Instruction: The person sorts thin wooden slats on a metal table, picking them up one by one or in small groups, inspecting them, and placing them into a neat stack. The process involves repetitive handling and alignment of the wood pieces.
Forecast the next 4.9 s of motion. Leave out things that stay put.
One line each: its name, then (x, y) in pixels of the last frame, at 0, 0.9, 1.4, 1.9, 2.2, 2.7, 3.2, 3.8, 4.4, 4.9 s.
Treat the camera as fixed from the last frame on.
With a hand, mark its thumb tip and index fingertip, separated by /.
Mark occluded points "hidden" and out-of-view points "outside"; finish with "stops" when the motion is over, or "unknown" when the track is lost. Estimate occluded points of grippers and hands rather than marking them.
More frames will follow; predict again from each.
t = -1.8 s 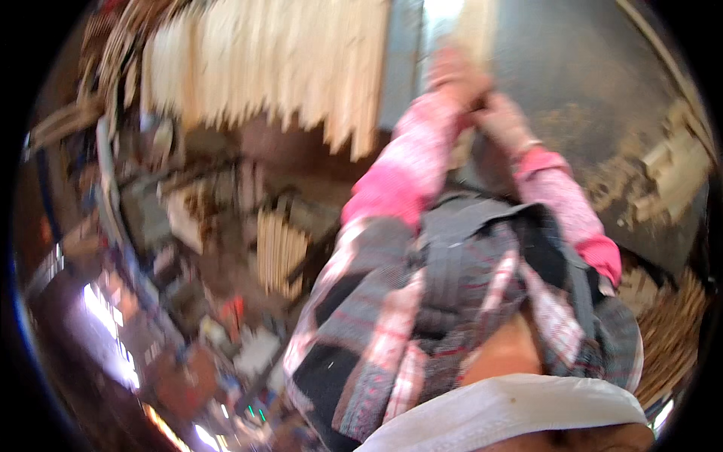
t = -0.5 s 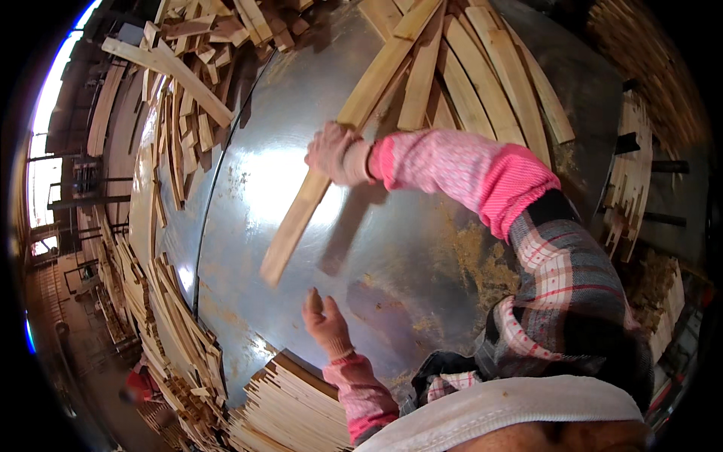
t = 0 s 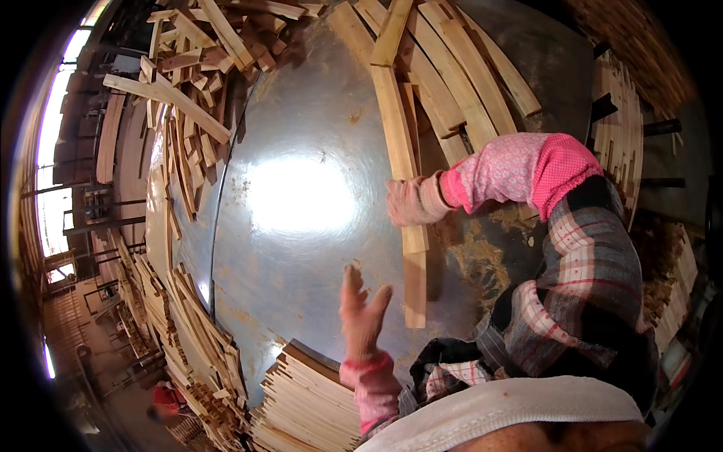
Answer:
long pale wooden slat: (398, 147) (342, 115) (367, 164) (349, 316) (353, 319) (349, 344) (349, 344) (344, 352) (349, 401) (338, 396)
short golden wooden slat: (393, 28) (393, 28) (393, 28) (308, 250) (311, 219) (307, 409) (334, 432) stops
long tan wooden slat: hidden (429, 151) (429, 151) (383, 341) (366, 371) (366, 371) (384, 328) (347, 351) (357, 398) (347, 388)
curved yellowish wooden slat: (503, 68) (503, 68) (433, 78) hidden hidden hidden (429, 174) stops
pale wooden slat: hidden hidden hidden hidden hidden hidden hidden hidden (382, 289) (382, 251)
left hand: (387, 289)/(364, 271) (367, 144)/(368, 144) (395, 185)/(390, 182) (381, 323)/(381, 315) (389, 336)/(385, 332) (353, 392)/(344, 384) (345, 428)/(348, 428) (368, 355)/(366, 343) (355, 367)/(331, 367) (359, 367)/(334, 366)
right hand: (417, 207)/(407, 204) (483, 43)/(496, 32) (443, 104)/(451, 97) (361, 248)/(353, 216) (324, 262)/(328, 236) (381, 405)/(374, 397) (464, 325)/(456, 298) (400, 349)/(402, 327) (391, 334)/(379, 312) (410, 264)/(413, 246)

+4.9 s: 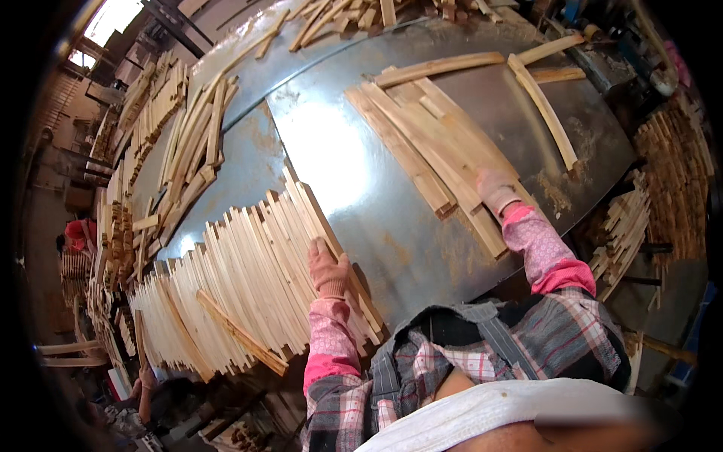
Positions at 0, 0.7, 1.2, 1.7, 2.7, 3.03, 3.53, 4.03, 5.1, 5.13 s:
pale wooden slat: (469, 147) (396, 88) hidden hidden hidden hidden hidden hidden hidden hidden
pinkish wooden slat: (401, 149) (401, 149) (394, 154) (410, 209) (357, 262) (345, 262) (345, 262) (345, 262) hidden hidden
thin tan wooden slat: hidden hidden hidden (422, 178) (386, 226) (361, 261) (361, 259) (361, 259) hidden hidden
light wooden slat: hidden hidden (438, 167) (438, 167) (438, 167) (438, 167) (438, 167) (402, 161) (361, 251) (361, 251)
long curved wooden slat: hidden hidden hidden (498, 162) (498, 162) (498, 162) (493, 164) (479, 162) (443, 218) (441, 221)
left hand: (342, 258)/(318, 240) (342, 240)/(319, 227) (434, 186)/(404, 180) (425, 224)/(423, 213) (392, 279)/(361, 272) (382, 284)/(359, 265) (379, 286)/(356, 266) (379, 283)/(356, 264) (385, 256)/(360, 235) (385, 256)/(361, 235)
right hand: (471, 180)/(477, 173) (432, 156)/(427, 151) (494, 173)/(494, 148) (516, 227)/(511, 212) (420, 267)/(422, 252) (448, 256)/(448, 234) (517, 217)/(517, 196) (442, 223)/(448, 198) (466, 238)/(463, 244) (461, 239)/(458, 245)

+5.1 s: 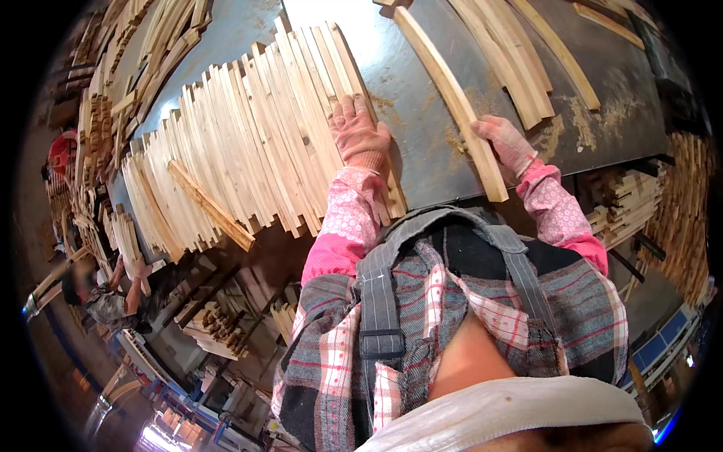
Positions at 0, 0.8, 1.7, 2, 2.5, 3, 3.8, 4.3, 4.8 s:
long curved wooden slat: (455, 99) (376, 106) (367, 114) (367, 114) hidden hidden hidden hidden hidden
rough brown wooden slat: hidden outside outside (406, 16) (401, 85) (387, 84) (387, 84) hidden hidden
curved pale wooden slat: (511, 56) (511, 56) (510, 39) (494, 48) (404, 88) (387, 103) (382, 82) hidden hidden
curved light wooden slat: hidden hidden hidden (528, 47) (528, 47) (488, 15) (449, 21) (452, 39) (408, 101)
curved pinkish wooden slat: hidden hidden hidden hidden (515, 3) (515, 3) (515, 3) (515, 3) (460, 17)
left hand: (381, 123)/(357, 95) (383, 90)/(361, 68) (384, 47)/(408, 47) (391, 66)/(415, 64) (425, 184)/(414, 176) (410, 122)/(396, 91) (412, 117)/(398, 91) (417, 110)/(402, 86) (420, 96)/(395, 69)
right hand: (475, 125)/(469, 132) (457, 98)/(469, 75) (531, 119)/(537, 103) (500, 112)/(522, 83) (430, 166)/(436, 129) (524, 78)/(532, 64) (493, 90)/(500, 57) (490, 115)/(499, 84) (481, 84)/(491, 58)

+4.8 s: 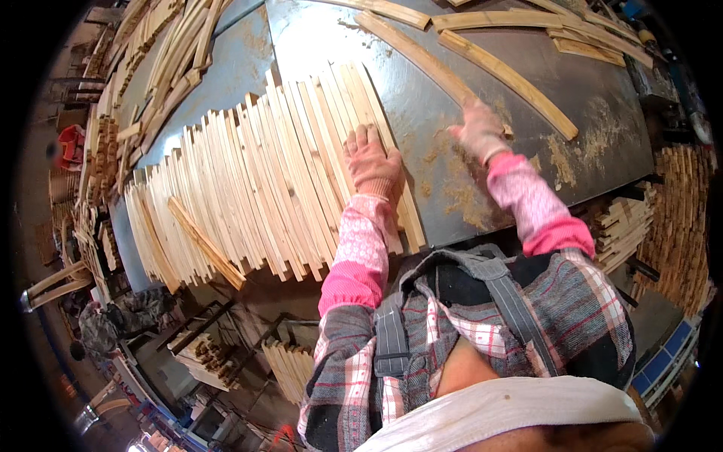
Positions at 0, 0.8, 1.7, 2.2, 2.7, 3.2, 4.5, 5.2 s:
curved yellowish wooden slat: (511, 81) (511, 81) (501, 83) (445, 142) (447, 150) (496, 56) hidden hidden
curved light wooden slat: (386, 153) (368, 161) (368, 161) hidden hidden hidden hidden hidden
curved pinkish wooden slat: (429, 68) (384, 166) (384, 166) (384, 166) (384, 166) hidden hidden hidden
flat pale wooden slat: (378, 9) outside hidden hidden hidden hidden hidden hidden
long honey-colored wooden slat: hidden (469, 23) (469, 23) (469, 23) (469, 23) (469, 23) (469, 23) (445, 33)
left hand: (394, 150)/(371, 125) (394, 134)/(365, 112) (388, 125)/(357, 107) (396, 119)/(363, 100) (399, 121)/(365, 97) (490, 75)/(496, 52) (474, 220)/(461, 209) (427, 50)/(413, 29)
right hand: (454, 133)/(462, 105) (401, 33)/(406, 18) (513, 110)/(514, 90) (447, 119)/(431, 129) (445, 118)/(433, 121) (537, 94)/(547, 73) (627, 221)/(629, 225) (542, 14)/(545, 9)

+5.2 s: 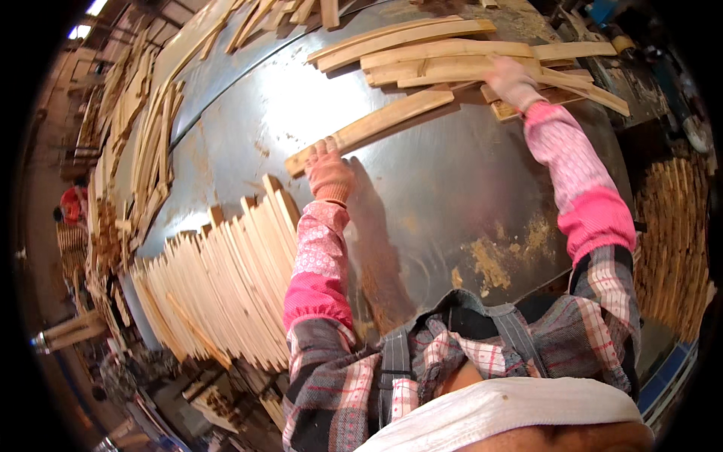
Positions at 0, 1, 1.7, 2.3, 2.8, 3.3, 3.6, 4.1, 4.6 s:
long honey-colored wooden slat: (367, 128) (227, 159) (439, 214) (453, 232) (452, 249) (426, 240) (386, 243) (371, 251) (349, 259)
bunch of long wooden slats: (407, 43) (428, 146) (481, 231) (488, 240) (490, 264) (452, 255) (411, 254) (398, 262) (376, 269)
bunch of curved wooden slats: (452, 68) (503, 138) (514, 237) stops
left hand: (344, 162)/(327, 139) (269, 240)/(264, 207) (443, 258)/(446, 244) (453, 268)/(462, 262) (453, 258)/(464, 258) (428, 281)/(441, 279) (404, 294)/(406, 285) (397, 288)/(391, 285) (372, 291)/(360, 289)
right hand: (482, 71)/(489, 59) (419, 146)/(422, 134) (525, 238)/(548, 219) (498, 252)/(508, 240) (485, 282)/(509, 257) (449, 297)/(442, 284) (409, 293)/(411, 278) (420, 320)/(430, 302) (391, 298)/(394, 293)

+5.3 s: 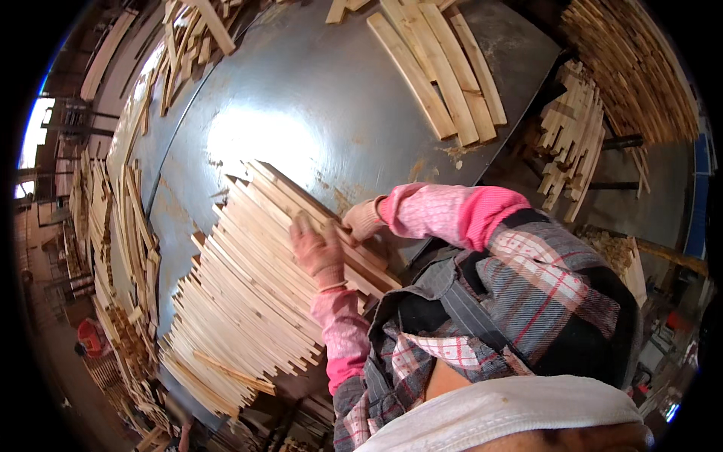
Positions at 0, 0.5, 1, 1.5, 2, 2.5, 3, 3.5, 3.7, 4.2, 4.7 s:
bunch of long wooden slats: (328, 226) (308, 222) (308, 222) (308, 222) (308, 222) hidden hidden hidden hidden hidden hidden
bunch of curved wooden slats: (429, 73) (428, 76) (426, 62) (382, 121) (329, 210) (303, 172) (292, 48) (292, 48) (292, 48) (292, 48) hidden
orange-brown wooden slat: hidden hidden (288, 68) (288, 68) (288, 68) (288, 68) (295, 84) (384, 123) (377, 122) (371, 31) (371, 31)
streaked wooden slat: hidden hidden hidden hidden outside outside outside outside (463, 6) (397, 65) (252, 21)
left hand: (332, 227)/(307, 217) (347, 208)/(326, 195) (432, 110)/(426, 114) (401, 177)/(403, 168) (385, 220)/(368, 220) (364, 204)/(329, 199) (372, 229)/(330, 217) (342, 137)/(313, 140) (355, 109)/(323, 114) (385, 27)/(396, 32) (243, 2)/(239, 8)
right hand: (353, 245)/(356, 228) (458, 97)/(471, 88) (439, 110)/(455, 94) (406, 160)/(410, 148) (366, 203)/(358, 192) (345, 141)/(339, 133) (306, 88)/(301, 85) outside outside (436, 37)/(422, 34) (305, 4)/(317, 9)

